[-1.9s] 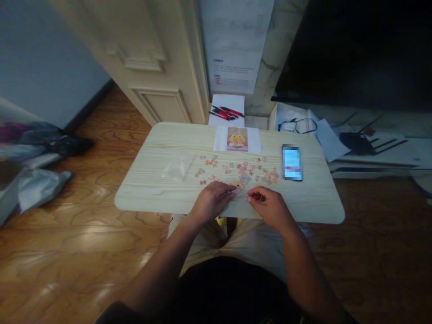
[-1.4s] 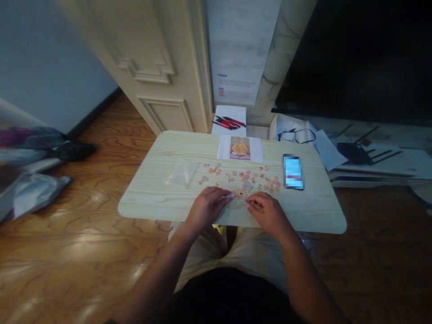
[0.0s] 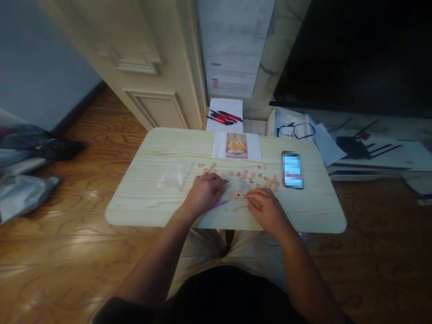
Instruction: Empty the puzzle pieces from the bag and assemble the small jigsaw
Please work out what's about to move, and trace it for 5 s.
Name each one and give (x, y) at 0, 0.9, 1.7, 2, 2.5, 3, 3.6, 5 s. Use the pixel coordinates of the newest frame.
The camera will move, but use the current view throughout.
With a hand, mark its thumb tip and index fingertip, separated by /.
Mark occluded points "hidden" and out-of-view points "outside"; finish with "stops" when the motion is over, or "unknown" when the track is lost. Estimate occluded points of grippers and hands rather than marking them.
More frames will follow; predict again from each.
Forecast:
small orange puzzle piece: hidden hidden hidden hidden (244, 171) (273, 166) hidden (253, 198)
left hand: (224, 188)/(228, 183) (217, 209)/(222, 202) (233, 206)/(232, 191) (232, 203)/(233, 192) (236, 209)/(239, 200) (250, 219)/(254, 211) (296, 191)/(300, 173) (241, 216)/(244, 209)
right hand: (250, 202)/(244, 199) (240, 206)/(231, 200) (252, 197)/(245, 191) (259, 187)/(254, 183) (248, 172)/(247, 173) (276, 169)/(272, 166) (297, 172)/(291, 166) (254, 198)/(252, 198)

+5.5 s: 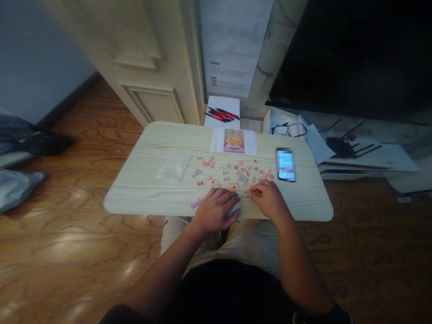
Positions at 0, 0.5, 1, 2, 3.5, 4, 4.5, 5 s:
purple strip of joined puzzle pieces: (200, 202) (200, 202) (200, 202) (200, 202) (229, 199) (234, 197) stops
small orange puzzle piece: (247, 193) (255, 189) (244, 196) (245, 196) hidden hidden hidden hidden
left hand: (238, 212)/(241, 201) (239, 213)/(242, 201) (225, 191)/(227, 185) (210, 175)/(211, 170) (221, 200)/(217, 182) (231, 195)/(229, 180) (233, 198)/(234, 185) (238, 204)/(242, 190)
right hand: (250, 193)/(248, 191) (260, 191)/(256, 188) (250, 197)/(247, 194) (250, 198)/(246, 195) (245, 187)/(237, 181) (244, 185)/(237, 178) (246, 186)/(238, 179) (249, 186)/(241, 180)

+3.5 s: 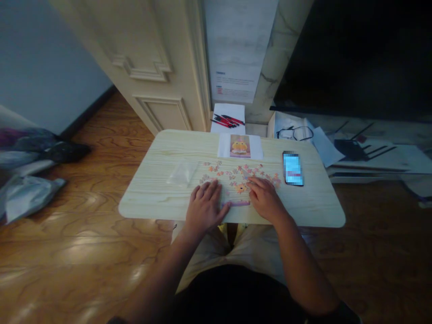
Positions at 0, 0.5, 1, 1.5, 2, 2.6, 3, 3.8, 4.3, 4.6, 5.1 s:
small pale pink puzzle piece: hidden hidden hidden hidden hidden (278, 185) (273, 185) (272, 190) (268, 187) (270, 191) (245, 185)
left hand: (229, 204)/(225, 187) (239, 200)/(236, 184) (241, 203)/(241, 190) (246, 209)/(249, 194) (244, 208)/(247, 194) (244, 204)/(248, 194) (243, 203)/(247, 194) (244, 204)/(247, 195) (245, 205)/(247, 195) (244, 204)/(247, 195) (239, 196)/(241, 188)
right hand: (253, 191)/(244, 185) (252, 189)/(244, 183) (254, 191)/(245, 184) (256, 191)/(249, 184) (274, 184)/(267, 179) (280, 188)/(277, 185) (274, 189)/(272, 185) (276, 192)/(273, 191) (274, 192)/(268, 188) (274, 192)/(272, 191) (245, 185)/(248, 185)

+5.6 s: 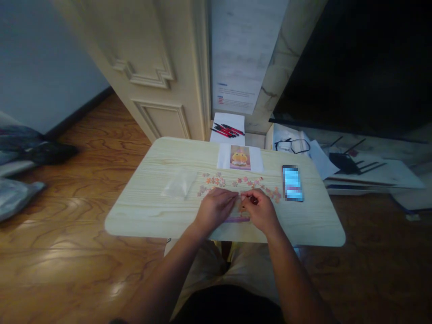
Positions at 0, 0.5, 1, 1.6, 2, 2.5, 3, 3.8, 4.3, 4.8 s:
small pale pink puzzle piece: (240, 193) (278, 193) (283, 198) (278, 199) hidden hidden hidden hidden hidden hidden
small mauve puzzle piece: hidden hidden hidden hidden (205, 176) (205, 176) (205, 176) (205, 176) (204, 176) (244, 192)
left hand: (234, 200)/(237, 197) (229, 198)/(234, 194) (231, 209)/(235, 200) (235, 219)/(238, 201) (223, 226)/(227, 210) (197, 217)/(201, 211) (201, 216)/(204, 203) (198, 213)/(199, 205) (199, 213)/(202, 200) (233, 217)/(236, 200)
right hand: (243, 197)/(243, 196) (278, 196)/(278, 191) (286, 199)/(283, 196) (279, 203)/(276, 198) (242, 215)/(237, 206) (230, 194)/(226, 190) (217, 201)/(213, 198) (204, 190)/(204, 187) (214, 188)/(207, 179) (245, 192)/(244, 190)

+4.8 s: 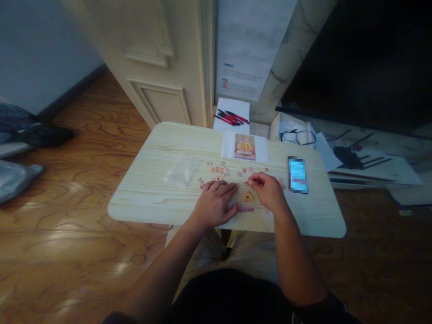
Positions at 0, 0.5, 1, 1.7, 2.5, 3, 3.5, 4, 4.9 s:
small mauve puzzle piece: (248, 182) (243, 183) (253, 180) (247, 183) (257, 185) (256, 187) (246, 185) (245, 185) hidden
right hand: (250, 182)/(249, 180) (245, 183)/(241, 182) (252, 182)/(251, 180) (249, 185)/(246, 180) (260, 186)/(256, 184) (259, 190)/(255, 188) (250, 188)/(247, 184) (249, 189)/(245, 186) (257, 206)/(257, 191)

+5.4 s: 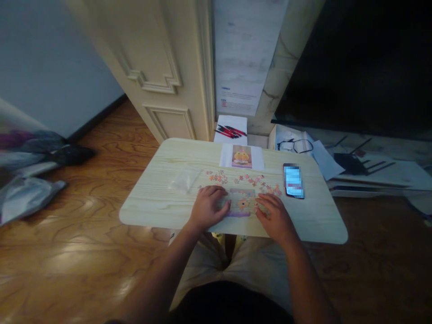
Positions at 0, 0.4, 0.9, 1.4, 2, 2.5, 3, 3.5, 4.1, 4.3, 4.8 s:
small grayish pink puzzle piece: hidden hidden (220, 172) (220, 172) (222, 170) (246, 181) (241, 191) stops
left hand: (229, 202)/(228, 196) (227, 201)/(227, 198) (223, 199)/(224, 195) (230, 201)/(231, 194) (211, 207)/(214, 202) (229, 213)/(233, 202) (235, 207)/(237, 195) stops
right hand: (258, 209)/(254, 201) (245, 186)/(240, 183) (239, 186)/(237, 184) (237, 198)/(233, 197) (223, 172)/(219, 170) (246, 187)/(245, 183) (245, 195)/(240, 190) (245, 195)/(243, 193) (244, 194)/(242, 192) stops

